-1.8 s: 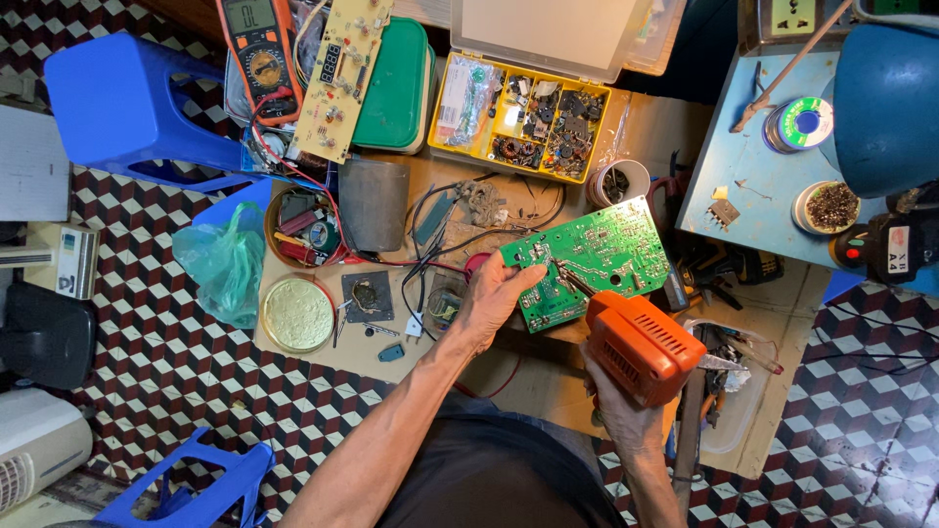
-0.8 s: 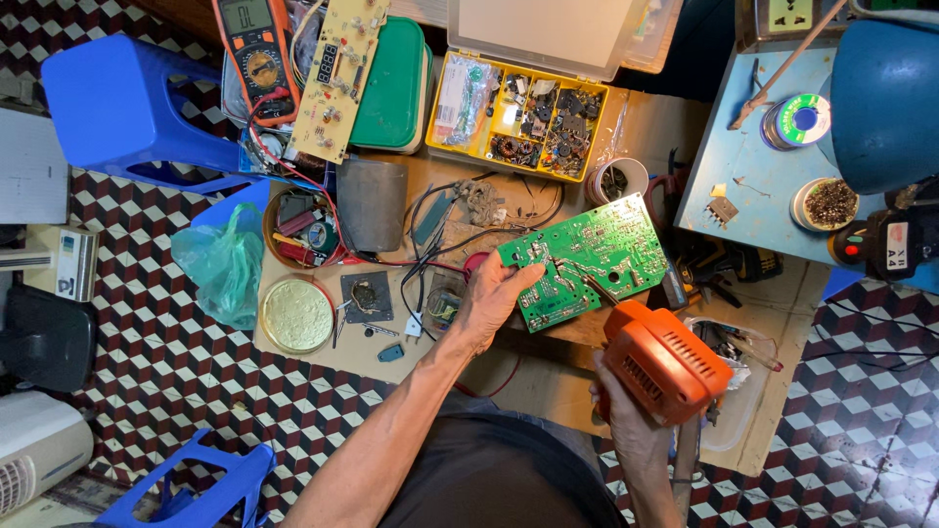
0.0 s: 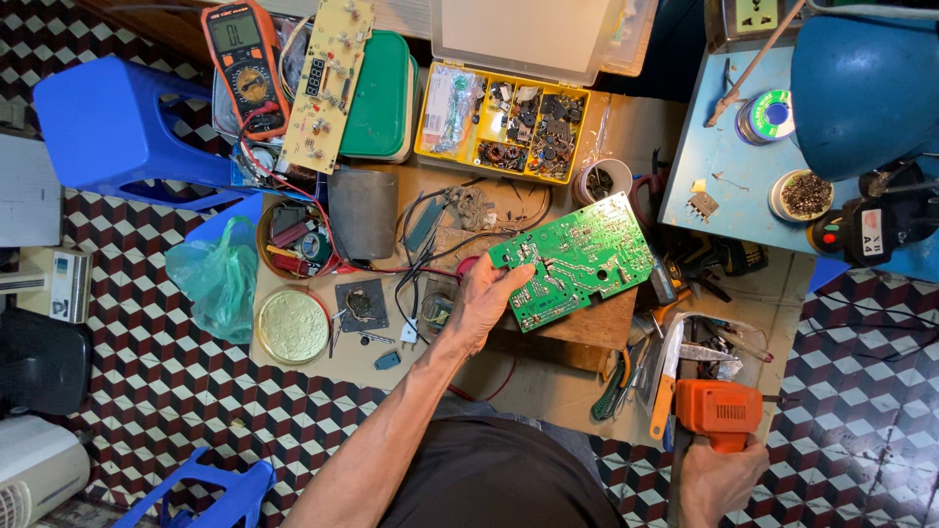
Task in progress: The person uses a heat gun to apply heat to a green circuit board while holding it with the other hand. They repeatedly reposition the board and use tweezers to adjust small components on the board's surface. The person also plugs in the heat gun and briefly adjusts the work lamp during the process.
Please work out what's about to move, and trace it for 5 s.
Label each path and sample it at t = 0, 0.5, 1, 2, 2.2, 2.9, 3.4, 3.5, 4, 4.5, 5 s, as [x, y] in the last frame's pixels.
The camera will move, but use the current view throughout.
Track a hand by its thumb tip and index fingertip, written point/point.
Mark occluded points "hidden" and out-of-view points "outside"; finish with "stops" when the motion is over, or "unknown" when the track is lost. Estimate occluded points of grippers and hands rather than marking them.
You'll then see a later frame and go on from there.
green circuit board: [572, 261] [572, 267] [571, 274] [566, 274] [567, 273] [575, 265] [575, 266] [573, 267] [573, 275] stops
orange soldering gun: [719, 415] [722, 422] [749, 440] [736, 435] stops
left hand: [529, 271]/[525, 253] [528, 277]/[531, 261] [529, 285]/[527, 262] [525, 284]/[522, 262] [526, 283]/[525, 261] [535, 276]/[531, 257] [537, 280]/[533, 258] [537, 279]/[532, 260] [540, 288]/[544, 268] [548, 305]/[538, 279] [544, 307]/[528, 287]
right hand: [698, 429]/[741, 445] [701, 441]/[740, 450] [734, 466]/[777, 470] [640, 429]/[656, 417] [622, 398]/[644, 380] [610, 337]/[616, 343] [610, 340]/[615, 345] [610, 340]/[618, 341] [652, 320]/[639, 315] [593, 324]/[611, 317] [562, 314]/[580, 302]

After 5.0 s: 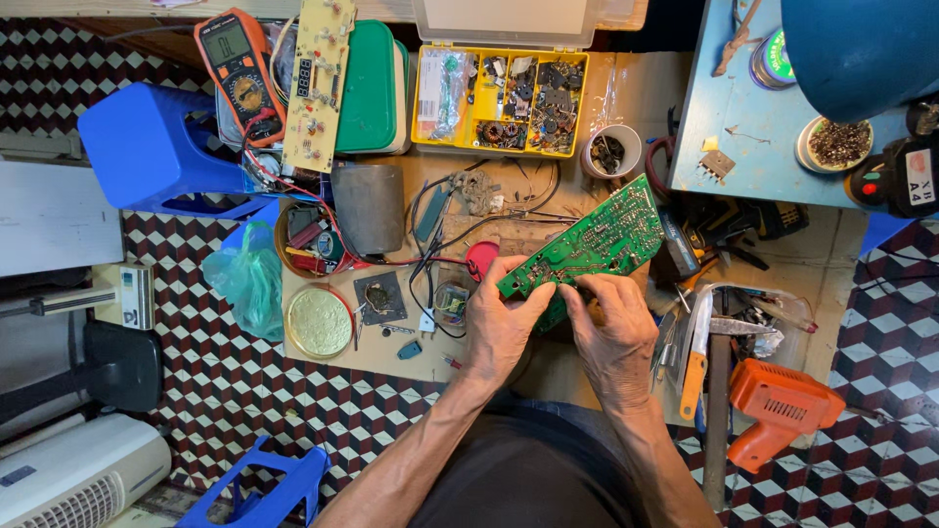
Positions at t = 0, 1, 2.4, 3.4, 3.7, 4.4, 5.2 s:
right hand: [566, 290]/[583, 277] [605, 255]/[658, 213] [597, 256]/[648, 218] [630, 342]/[648, 329] [643, 355]/[656, 343] [638, 374]/[658, 364] [696, 357]/[711, 352]

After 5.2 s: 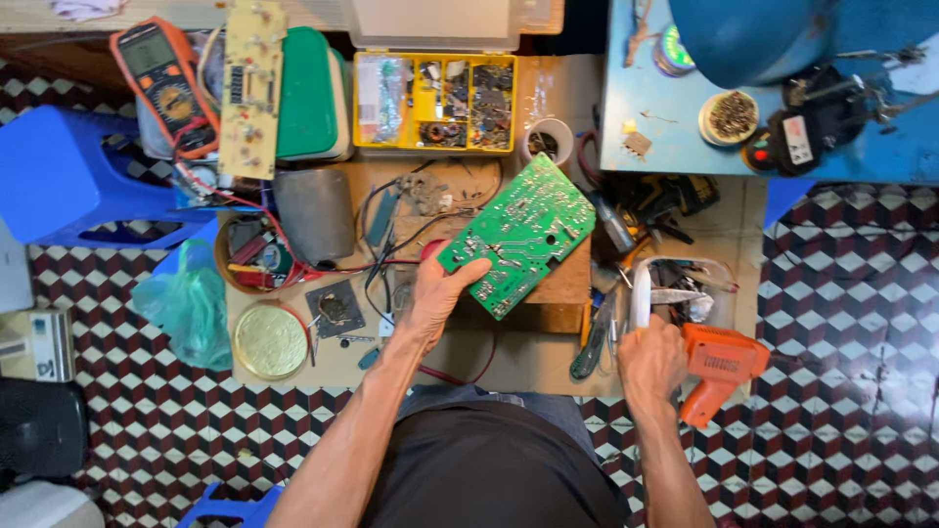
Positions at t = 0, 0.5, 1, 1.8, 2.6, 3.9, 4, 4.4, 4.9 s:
knife with orange handle: [641, 324] [555, 312] [549, 308] [555, 308] [548, 306] [547, 300] [543, 298] [530, 301] [516, 301]
left hand: [485, 265]/[485, 242] [492, 259]/[482, 243] [496, 260]/[485, 245] [496, 261]/[485, 248] [492, 261]/[484, 249] [491, 256]/[477, 241] [487, 253]/[469, 232] [482, 253]/[456, 229] [450, 298]/[445, 283]
right hand: [634, 333]/[646, 328] [564, 348]/[563, 310] [546, 333]/[543, 295] [558, 327]/[549, 299] [546, 325]/[539, 295] [547, 311]/[539, 295] [542, 310]/[533, 300] [528, 319]/[527, 292] [511, 337]/[529, 290]

